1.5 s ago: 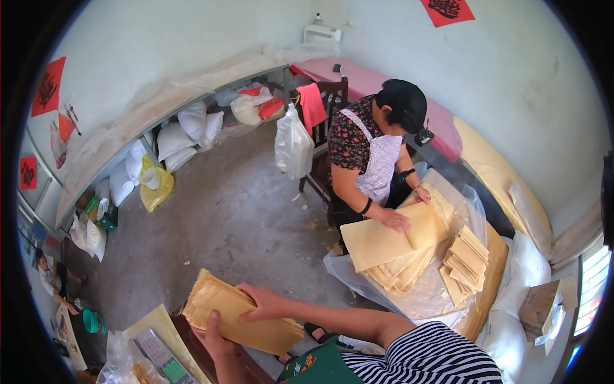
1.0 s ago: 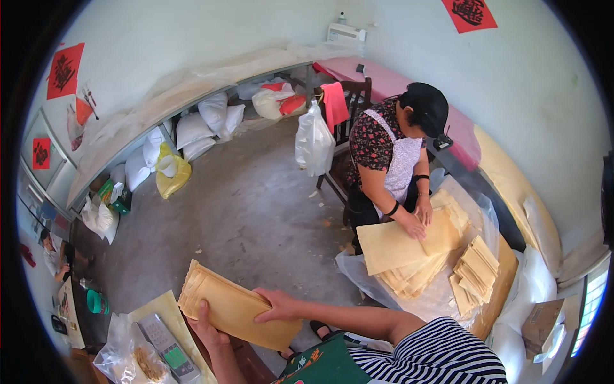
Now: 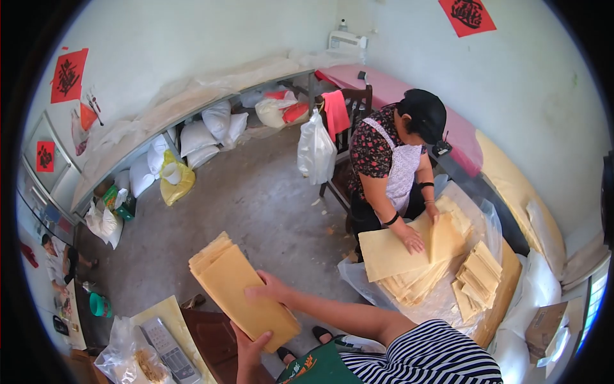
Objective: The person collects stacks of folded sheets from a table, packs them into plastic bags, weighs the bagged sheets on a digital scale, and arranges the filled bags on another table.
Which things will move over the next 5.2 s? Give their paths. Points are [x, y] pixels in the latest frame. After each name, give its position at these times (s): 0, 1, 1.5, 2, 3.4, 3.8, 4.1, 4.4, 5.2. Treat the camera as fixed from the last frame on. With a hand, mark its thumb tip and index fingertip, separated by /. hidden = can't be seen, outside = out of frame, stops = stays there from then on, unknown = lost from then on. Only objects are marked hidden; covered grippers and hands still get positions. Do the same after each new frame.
stack of folded yellow sheets: [244, 293] [186, 331] [157, 342] [133, 368] [134, 363] hidden hidden hidden hidden
clear plastic bag of sheets: [129, 357] [129, 357] [129, 366] outside [108, 362] hidden hidden hidden hidden
left hand: [269, 333]/[244, 313] [165, 354]/[154, 348] [117, 337]/[113, 337] outside/[102, 382] [104, 365]/[100, 358] unknown
right hand: [247, 291]/[245, 280] [186, 328]/[179, 314] [156, 340]/[151, 327] [125, 366]/[126, 362] [130, 360]/[127, 351] unknown

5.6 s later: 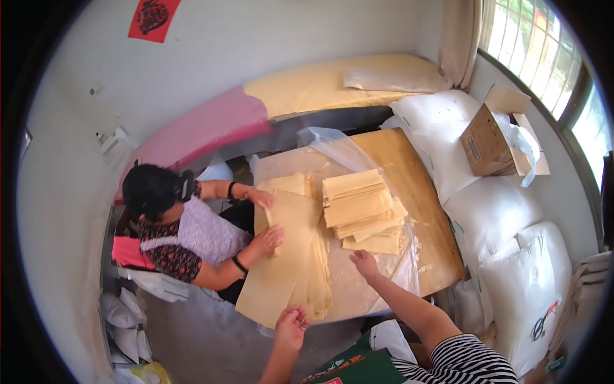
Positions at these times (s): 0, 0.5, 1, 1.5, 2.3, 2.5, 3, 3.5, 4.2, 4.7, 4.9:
stack of folded yellow sheets: hidden hidden [361, 207] [359, 207] [381, 225] [382, 226] [378, 242] [383, 259] [352, 285] outside outside
left hand: [295, 312]/[295, 308] [325, 271]/[326, 267] [333, 267]/[335, 264] [331, 268]/[333, 266] [367, 222]/[356, 220] [376, 221]/[361, 221] [376, 255]/[364, 234] [378, 268]/[368, 243] [349, 279]/[325, 270] outside outside
right hand: [350, 257]/[353, 253] [367, 217]/[366, 220] [360, 210]/[362, 214] [365, 204]/[366, 206] [392, 220]/[385, 223] [394, 218]/[386, 222] [384, 246]/[382, 238] [386, 264]/[383, 252] [353, 264]/[347, 260] outside/[269, 382] outside

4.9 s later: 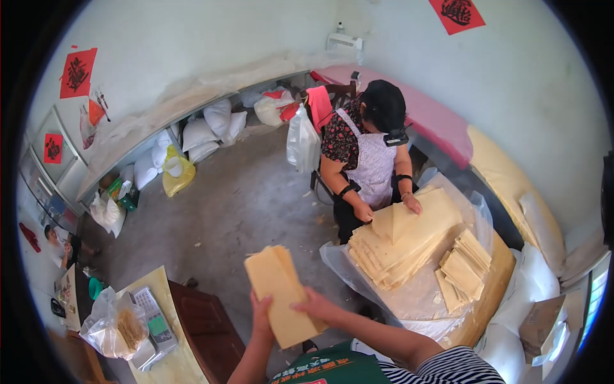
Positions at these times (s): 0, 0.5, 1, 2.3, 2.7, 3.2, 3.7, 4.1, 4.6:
clear plastic bag of sheets: [114, 326] [114, 326] [114, 326] [114, 326] [114, 326] [110, 333] [104, 341] [98, 335] [117, 335]
stack of folded yellow sheets: [284, 296] [245, 295] [225, 288] [164, 282] [126, 302] [114, 318] [106, 320] [117, 327] [102, 338]
left hand: [271, 298]/[264, 285] [229, 298]/[240, 288] [209, 296]/[221, 280] [157, 291]/[152, 285] [108, 318]/[94, 314] [82, 327]/[77, 325] [82, 337]/[82, 337] [75, 311]/[76, 306] [96, 356]/[93, 360]
right hand: [293, 303]/[296, 292] [255, 302]/[261, 288] [235, 297]/[234, 270] [172, 288]/[167, 275] [128, 304]/[124, 294] [111, 314]/[110, 306] [101, 317]/[99, 313] [105, 323]/[101, 318] [96, 333]/[93, 331]

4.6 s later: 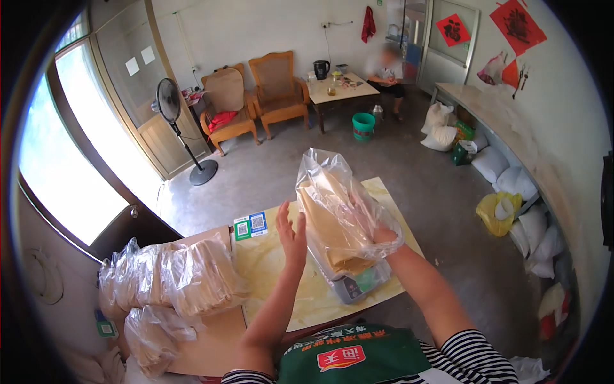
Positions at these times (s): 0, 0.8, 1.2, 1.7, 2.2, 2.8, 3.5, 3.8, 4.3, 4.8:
clear plastic bag of sheets: [341, 213] [358, 213] [352, 215] [340, 224] [337, 235] [350, 233] stops
stack of folded yellow sheets: [338, 219] [352, 214] [347, 215] hidden hidden hidden hidden hidden hidden hidden
left hand: [306, 217]/[294, 204] [349, 217]/[329, 219] [342, 223]/[323, 221] [332, 234]/[317, 226] [326, 249]/[337, 239] [330, 254]/[343, 253] [334, 258]/[327, 252] [326, 266]/[322, 265] [331, 276]/[330, 267] [336, 281]/[338, 277]
right hand: [342, 210]/[342, 196] [374, 213]/[375, 200] [405, 220]/[396, 219] [373, 229]/[369, 231] [376, 220]/[380, 224] [409, 225]/[403, 232] [458, 322]/[455, 321] [416, 286]/[410, 289] [342, 273]/[346, 269] [350, 297]/[352, 295]

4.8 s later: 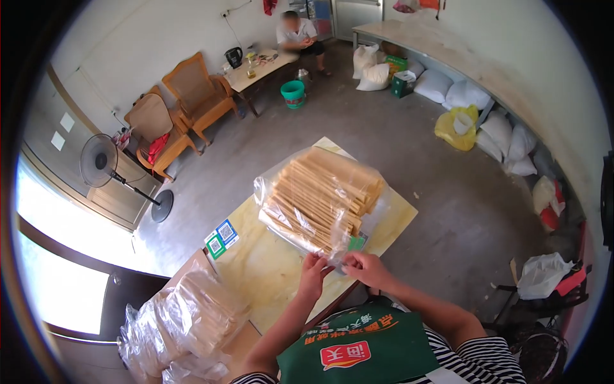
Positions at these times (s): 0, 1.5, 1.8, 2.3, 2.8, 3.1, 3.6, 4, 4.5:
left hand: [322, 260]/[323, 255] [301, 271]/[305, 268] [342, 285]/[344, 284] [387, 307]/[388, 308] [436, 354]/[434, 355] outside outside outside outside
right hand: [342, 272]/[344, 268] [388, 245]/[387, 248] [410, 246]/[408, 248] [428, 362]/[426, 363] outside outside outside outside outside

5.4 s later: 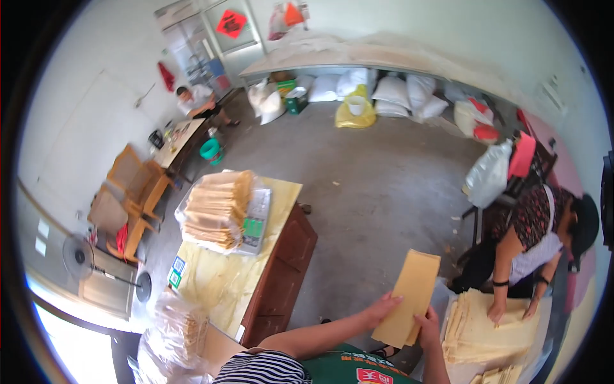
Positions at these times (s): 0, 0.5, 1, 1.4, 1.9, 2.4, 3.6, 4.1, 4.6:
thin stack of folded yellow sheets: [408, 299] [256, 242] [213, 207] [216, 207] [216, 207] [216, 207] [224, 186] [264, 206] [267, 224]
left hand: [402, 297]/[404, 293] [240, 244]/[240, 239] [204, 210]/[197, 208] [184, 170]/[184, 167] [125, 163]/[124, 153] [100, 208]/[95, 189] [221, 201]/[216, 191] [247, 207]/[248, 203] [233, 232]/[229, 224]
right hand: [415, 316]/[416, 304] [263, 267]/[272, 243] [294, 238]/[292, 235] [312, 209]/[310, 211] [283, 203]/[282, 206] [227, 191]/[228, 193] [216, 178]/[218, 176] [255, 198]/[255, 192] [261, 219]/[262, 212]

